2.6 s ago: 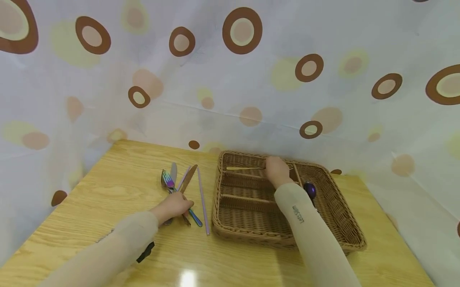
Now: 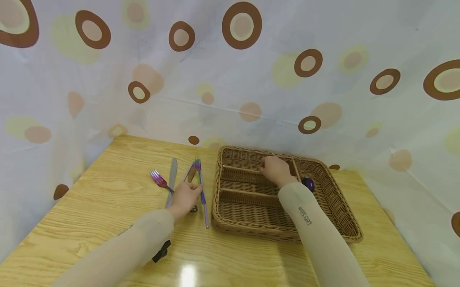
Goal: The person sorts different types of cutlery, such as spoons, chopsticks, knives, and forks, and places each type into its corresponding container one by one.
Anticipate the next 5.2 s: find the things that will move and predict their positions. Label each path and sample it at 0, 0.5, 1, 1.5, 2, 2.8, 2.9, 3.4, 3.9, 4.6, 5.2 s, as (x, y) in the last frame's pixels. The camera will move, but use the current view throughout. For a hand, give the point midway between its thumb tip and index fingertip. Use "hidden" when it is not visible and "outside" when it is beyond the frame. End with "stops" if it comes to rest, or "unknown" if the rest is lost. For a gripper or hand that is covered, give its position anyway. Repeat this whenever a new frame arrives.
iridescent blue-handled fork: (201, 183) (203, 178) (217, 179) (233, 178) (234, 176) (249, 166) (248, 165) hidden hidden hidden hidden
purple fork with ornate handle: (172, 191) (172, 191) (172, 191) (172, 191) (172, 191) (172, 191) (172, 191) (174, 190) (183, 188) (190, 185) (189, 178)
left hand: (207, 189) (212, 184) (222, 188) (237, 187) (225, 186) (191, 201) (190, 201) (191, 202) (198, 200) (201, 199) (201, 190)
right hand: (265, 169) (260, 167) (240, 164) (236, 170) (246, 169) (263, 167) stops

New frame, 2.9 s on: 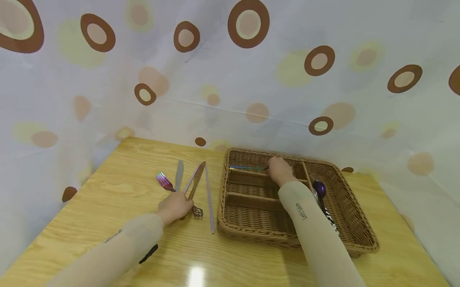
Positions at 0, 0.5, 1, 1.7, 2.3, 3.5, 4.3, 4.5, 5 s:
purple fork with ornate handle: (180, 196) (179, 194) (188, 193) (196, 190) (194, 181) (238, 176) (246, 176) (247, 170) (259, 163)
left hand: (196, 205) (197, 206) (203, 204) (207, 203) (206, 193) (244, 192) (249, 190) (243, 187) (201, 188)
right hand: (271, 170) (270, 170) (271, 169) (270, 170) (270, 171) (254, 167) (250, 169) (253, 164) (272, 166)

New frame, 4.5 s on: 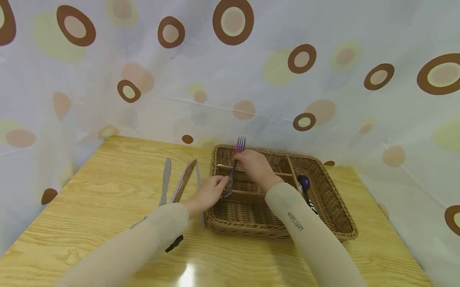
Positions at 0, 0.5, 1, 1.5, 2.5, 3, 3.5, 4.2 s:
purple fork with ornate handle: (234, 166) (246, 159) (246, 164) hidden hidden hidden hidden hidden
lilac chopstick: (178, 190) (178, 190) (175, 192) (175, 192) (180, 178) (195, 171) (211, 176) (244, 181)
left hand: (231, 183) (189, 186) (181, 199) (180, 199) (185, 187) (194, 179) (207, 178) (201, 192)
right hand: (241, 161) (259, 162) (260, 166) (260, 169) (249, 162) (227, 161) (225, 174) (256, 180)

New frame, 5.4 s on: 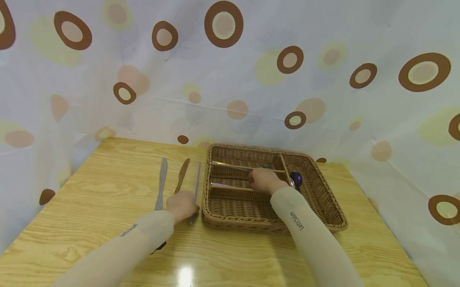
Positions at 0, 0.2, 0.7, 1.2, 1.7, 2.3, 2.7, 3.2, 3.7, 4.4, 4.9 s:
lilac chopstick: (195, 192) (192, 189) (191, 176) (199, 170) (224, 167) (240, 167) (247, 175) (247, 182) (242, 186) stops
copper table knife: (179, 185) (179, 185) (179, 185) (179, 185) (179, 185) (179, 185) (179, 185) (179, 185) (180, 185) (181, 183) (176, 174)
left hand: (201, 208) (199, 203) (194, 197) (194, 182) (205, 171) (214, 172) (185, 189) (181, 202) (184, 202) (185, 196) (184, 185)
right hand: (257, 184) (255, 182) (250, 176) (248, 166) (238, 162) (241, 170) (251, 175) (252, 181) (251, 183) (252, 179) (247, 179)

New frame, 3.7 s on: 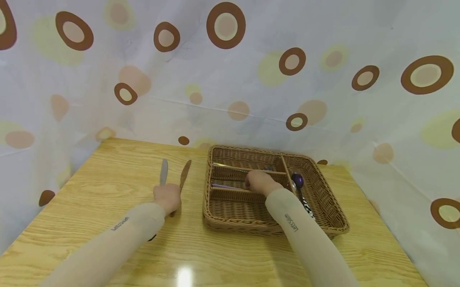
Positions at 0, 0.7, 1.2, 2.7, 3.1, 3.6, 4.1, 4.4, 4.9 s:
copper table knife: (180, 187) (182, 184) (177, 175) (223, 182) (225, 187) (231, 195) (245, 203) (247, 210) (244, 214)
left hand: (184, 204) (186, 197) (185, 186) (208, 183) (211, 184) (188, 179) (170, 195) (170, 203) (169, 203)
right hand: (252, 185) (253, 181) (248, 181) (226, 181) (227, 189) (237, 196) (250, 203) (252, 210) (250, 205)

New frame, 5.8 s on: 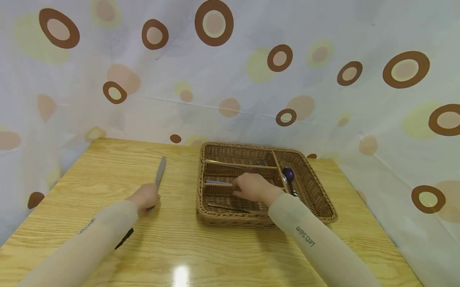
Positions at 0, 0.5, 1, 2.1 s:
silver table knife: (157, 185) (160, 176) (173, 167) (225, 176)
left hand: (165, 198) (168, 194) (175, 182) (204, 177)
right hand: (239, 192) (237, 191) (235, 181) (221, 176)

